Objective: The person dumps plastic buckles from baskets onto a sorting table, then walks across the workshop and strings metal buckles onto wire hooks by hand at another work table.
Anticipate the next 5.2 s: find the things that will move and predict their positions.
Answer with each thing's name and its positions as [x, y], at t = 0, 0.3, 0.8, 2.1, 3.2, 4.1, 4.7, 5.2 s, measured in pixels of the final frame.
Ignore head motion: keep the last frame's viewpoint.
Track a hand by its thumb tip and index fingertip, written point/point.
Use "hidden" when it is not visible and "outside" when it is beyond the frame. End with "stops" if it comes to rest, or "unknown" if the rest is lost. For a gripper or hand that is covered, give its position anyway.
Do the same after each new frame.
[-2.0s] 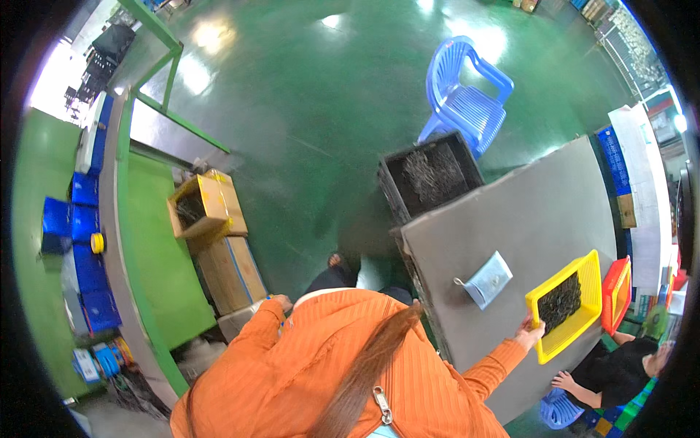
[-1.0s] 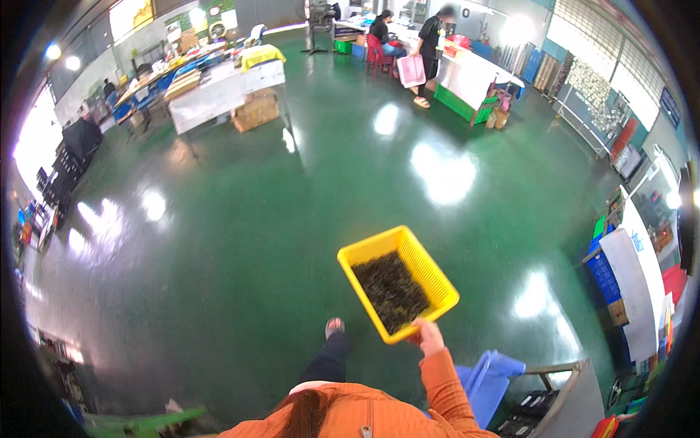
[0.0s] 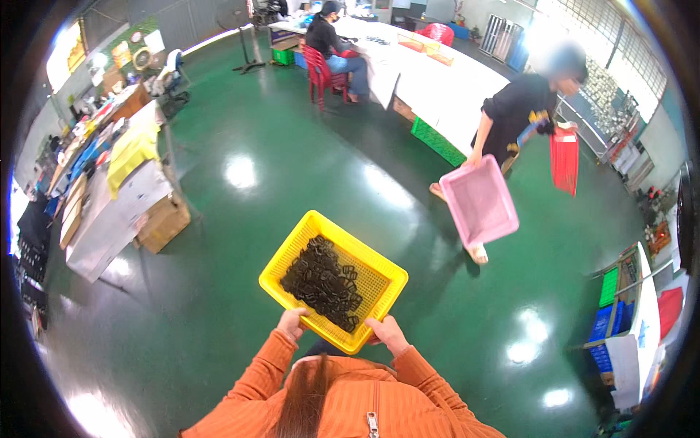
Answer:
yellow plastic basket: [332, 281] [382, 157] [388, 76] [392, 24] [389, 18] [396, 15] [428, 65] [436, 98]
left hand: [308, 307]/[306, 303] [351, 180]/[350, 177] [367, 88]/[368, 89] [357, 47]/[357, 50] [353, 51]/[353, 54] [355, 50]/[356, 53] [376, 75]/[377, 79] [416, 78]/[419, 80]
right hand: [368, 316]/[367, 314] [427, 168]/[428, 166] [414, 63]/[412, 70] [396, 19]/[400, 20] [388, 19]/[390, 14] [402, 17]/[411, 18] [424, 60]/[425, 69] [437, 93]/[438, 106]

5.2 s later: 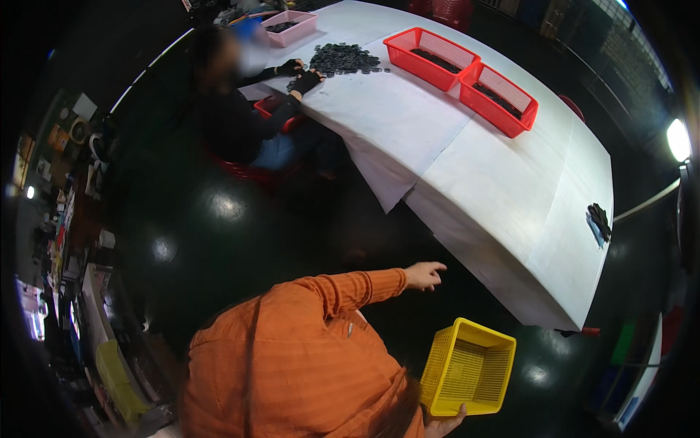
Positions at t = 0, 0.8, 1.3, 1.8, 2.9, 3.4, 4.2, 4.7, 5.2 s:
yellow plastic basket: [469, 369] [441, 173] [439, 141] [446, 149] [445, 142] [449, 145] [445, 129] [439, 128] [436, 125]
left hand: [439, 276]/[444, 262] [293, 38]/[289, 34] [356, 97]/[360, 93] [368, 129]/[370, 118] [368, 128]/[370, 119] [375, 135]/[377, 125] [374, 127]/[376, 116] [369, 127]/[372, 115] [352, 123]/[358, 111]
right hand: [466, 407]/[466, 397] [460, 194]/[457, 192] [437, 166]/[441, 162] [432, 171]/[432, 177] [434, 165]/[434, 169] [442, 164]/[436, 171] [441, 147]/[435, 155] [436, 147]/[431, 158] [420, 151]/[415, 155]

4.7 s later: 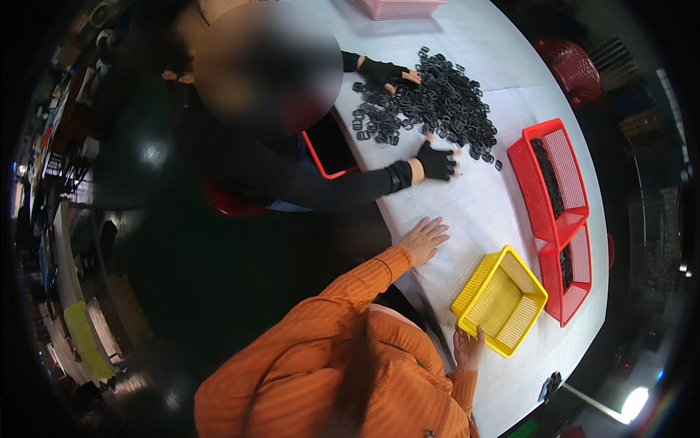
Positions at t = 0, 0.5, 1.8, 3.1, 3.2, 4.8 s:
yellow plastic basket: [500, 301] [499, 297] outside outside outside outside
left hand: [437, 251]/[449, 235] [421, 223]/[436, 212] outside outside outside outside
right hand: [482, 326]/[470, 322] [466, 323]/[460, 314] outside outside outside outside

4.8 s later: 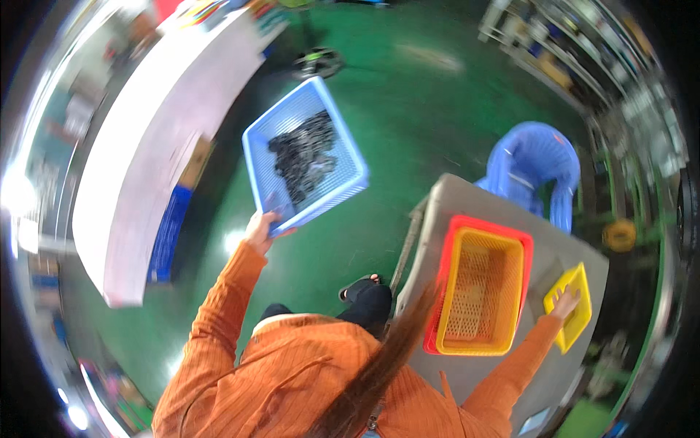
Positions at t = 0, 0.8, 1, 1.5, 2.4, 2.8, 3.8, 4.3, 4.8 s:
blue plastic basket of black buckles: [304, 155] [184, 420] outside outside outside outside outside outside hidden
left hand: [277, 216]/[276, 201] outside/[208, 436] outside outside outside outside outside unknown
right hand: [568, 283]/[576, 284] [247, 307]/[247, 306] [192, 334]/[192, 332] [164, 429]/[165, 427] outside outside unknown

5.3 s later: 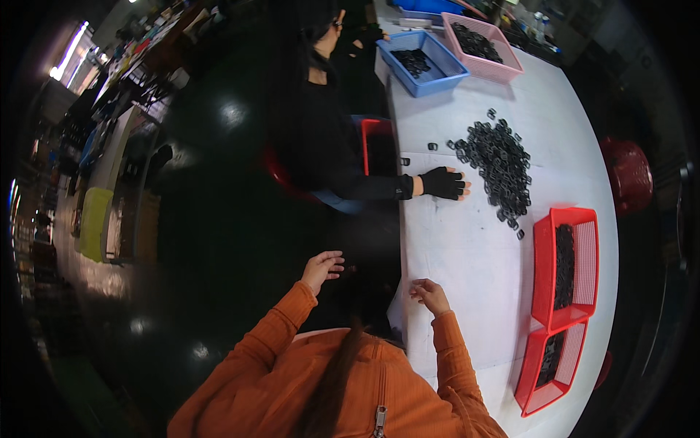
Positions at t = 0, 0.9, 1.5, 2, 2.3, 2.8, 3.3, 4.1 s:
left hand: [334, 258]/[341, 253] [191, 344]/[192, 339] [296, 316]/[298, 311] [296, 315]/[298, 312] [294, 304]/[296, 300] [294, 305]/[295, 301] [295, 305]/[297, 301] [274, 302]/[278, 297]
right hand: [417, 287]/[413, 283] [297, 317]/[296, 312] [411, 294]/[420, 279] [411, 294]/[418, 281] unknown

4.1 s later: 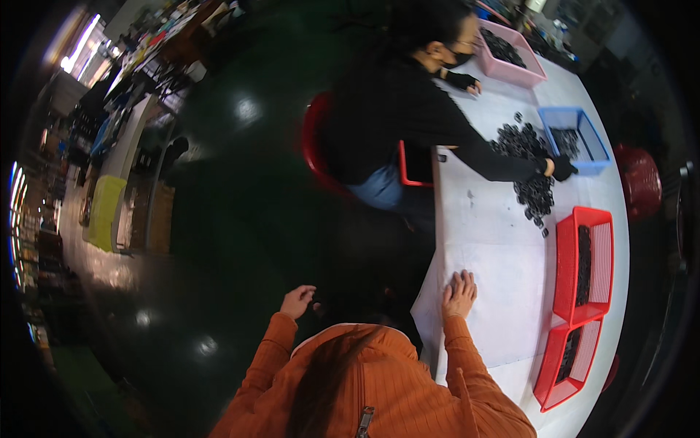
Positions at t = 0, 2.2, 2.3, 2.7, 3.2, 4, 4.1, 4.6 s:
left hand: [309, 293]/[312, 288] [100, 313]/[102, 312] [96, 317]/[98, 316] [82, 303]/[83, 303] [79, 299]/[81, 300] [71, 273]/[72, 274] [70, 273]/[71, 274] [56, 243]/[56, 242]
right hand: [449, 287]/[455, 275] [105, 270]/[107, 269] [92, 271]/[93, 270] [89, 274]/[90, 273] [70, 270]/[71, 269] [67, 243]/[68, 242] [62, 242]/[62, 242] [66, 229]/[67, 229]

